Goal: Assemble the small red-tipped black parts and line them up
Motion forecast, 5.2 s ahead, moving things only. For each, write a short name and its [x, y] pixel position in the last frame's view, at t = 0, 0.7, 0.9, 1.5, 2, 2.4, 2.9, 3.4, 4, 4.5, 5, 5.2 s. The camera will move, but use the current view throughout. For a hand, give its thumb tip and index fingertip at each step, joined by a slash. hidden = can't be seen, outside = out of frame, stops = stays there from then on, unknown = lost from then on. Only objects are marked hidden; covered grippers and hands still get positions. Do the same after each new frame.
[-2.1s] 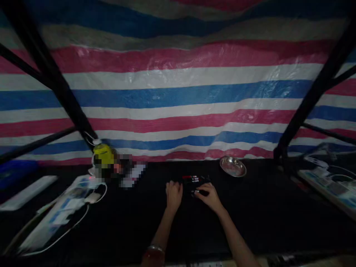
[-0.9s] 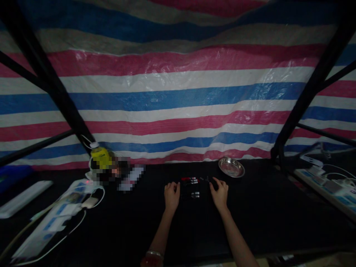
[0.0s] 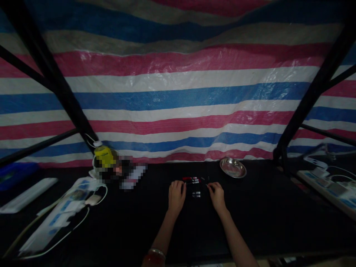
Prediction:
black pen cap: [208, 185] [209, 185] [208, 185] [206, 185] [196, 188] [198, 188] [198, 189] [196, 186] [203, 181] [207, 182] stops
left hand: [184, 185]/[185, 186] [181, 186]/[184, 185] [183, 186]/[185, 185] [190, 190]/[191, 184] [191, 194]/[196, 189] [190, 192]/[193, 189] [190, 193]/[194, 189] [191, 192]/[194, 190] [187, 186]/[188, 181] [184, 185]/[184, 184] [184, 185]/[184, 184] [182, 182]/[181, 182]
right hand: [209, 185]/[206, 185] [212, 186]/[208, 185] [211, 186]/[207, 186] [209, 185]/[206, 184] [198, 191]/[195, 189] [200, 188]/[199, 187] [199, 190]/[198, 188] [197, 187]/[196, 185] [205, 184]/[203, 180] [208, 183]/[211, 177] [208, 182]/[210, 178] [210, 182]/[214, 177]

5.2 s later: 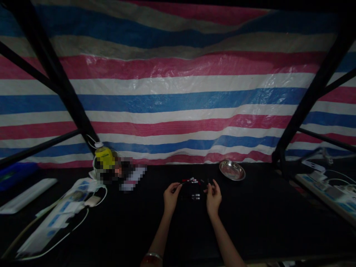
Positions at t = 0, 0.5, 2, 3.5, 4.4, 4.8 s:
black pen: [186, 182] [187, 180] [193, 196] [190, 191] hidden hidden
black pen cap: [208, 185] [196, 174] [201, 190] [197, 190] hidden hidden
left hand: [182, 184]/[181, 184] [183, 191]/[183, 188] [187, 203]/[186, 201] [180, 188]/[182, 190] [199, 181]/[202, 180] [203, 182]/[205, 186]
right hand: [210, 184]/[214, 179] [200, 171]/[202, 167] [199, 193]/[201, 183] [198, 190]/[198, 188] [208, 189]/[207, 189] [211, 186]/[211, 186]

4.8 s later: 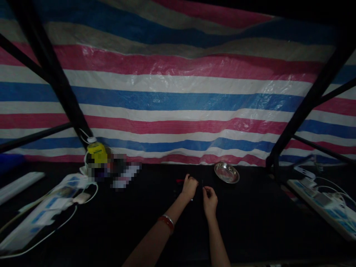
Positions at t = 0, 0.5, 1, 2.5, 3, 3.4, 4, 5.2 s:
black pen: hidden hidden hidden [179, 179] [186, 185] [186, 184] [182, 182] [183, 188]
black pen cap: [203, 187] [201, 185] [198, 187] [195, 184] [197, 183] [194, 182] [187, 180] [189, 189]
left hand: [197, 184]/[198, 188] [200, 186]/[201, 188] [196, 190]/[201, 184] [174, 183]/[174, 181] [181, 187]/[180, 185] [181, 187]/[180, 185] [176, 181]/[177, 182] [173, 187]/[176, 186]
right hand: [204, 188]/[204, 188] [203, 187]/[202, 186] [198, 189]/[199, 186] [198, 182]/[200, 181] [200, 182]/[201, 181] [194, 183]/[195, 179] [188, 179]/[188, 175] [189, 188]/[189, 186]

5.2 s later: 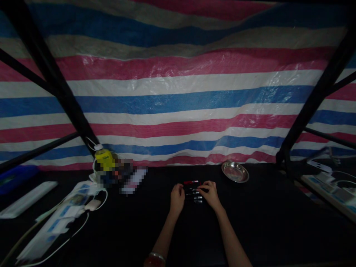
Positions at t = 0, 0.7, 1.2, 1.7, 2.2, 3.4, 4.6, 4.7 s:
red pen cap: hidden [202, 185] [202, 185] [202, 185] [196, 186] [201, 186] [193, 188] [195, 187]
left hand: [182, 189]/[185, 187] [182, 189]/[185, 189] [182, 189]/[185, 189] [184, 188]/[186, 186] [194, 194]/[196, 188] [189, 189]/[190, 188] [191, 191]/[194, 186] [189, 190]/[191, 183]
right hand: [198, 189]/[197, 188] [207, 184]/[208, 179] [206, 186]/[204, 182] [210, 185]/[206, 182] [199, 188]/[197, 184] [203, 187]/[202, 185] [195, 193]/[192, 190] [198, 190]/[195, 187]

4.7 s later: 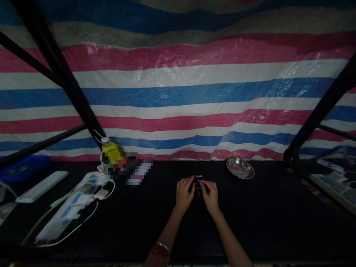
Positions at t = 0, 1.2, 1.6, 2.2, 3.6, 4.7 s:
left hand: [193, 184]/[195, 177] [185, 181]/[187, 174] [188, 181]/[191, 176] [196, 185]/[197, 181] [186, 178]/[188, 179] [187, 182]/[189, 181]
right hand: [202, 184]/[199, 181] [203, 181]/[201, 180] [205, 181]/[203, 176] [206, 182]/[206, 175] [205, 178]/[205, 178] [206, 180]/[205, 181]

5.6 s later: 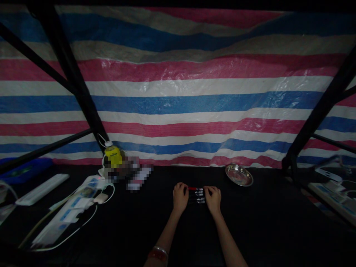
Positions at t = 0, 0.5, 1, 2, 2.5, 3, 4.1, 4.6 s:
black pen: [196, 200] [196, 200] [196, 200] [196, 200] hidden hidden [191, 196] [191, 194]
left hand: [186, 189]/[189, 188] [186, 189]/[188, 188] [186, 189]/[188, 188] [188, 187]/[189, 187] [191, 187]/[188, 181] [187, 183]/[185, 180] [180, 185]/[182, 185] [176, 186]/[179, 186]
right hand: [206, 188]/[204, 187] [207, 187]/[205, 188] [208, 187]/[205, 187] [204, 188]/[204, 184] [199, 190]/[200, 183] [198, 186]/[199, 181] [198, 201]/[197, 197] [205, 190]/[204, 190]

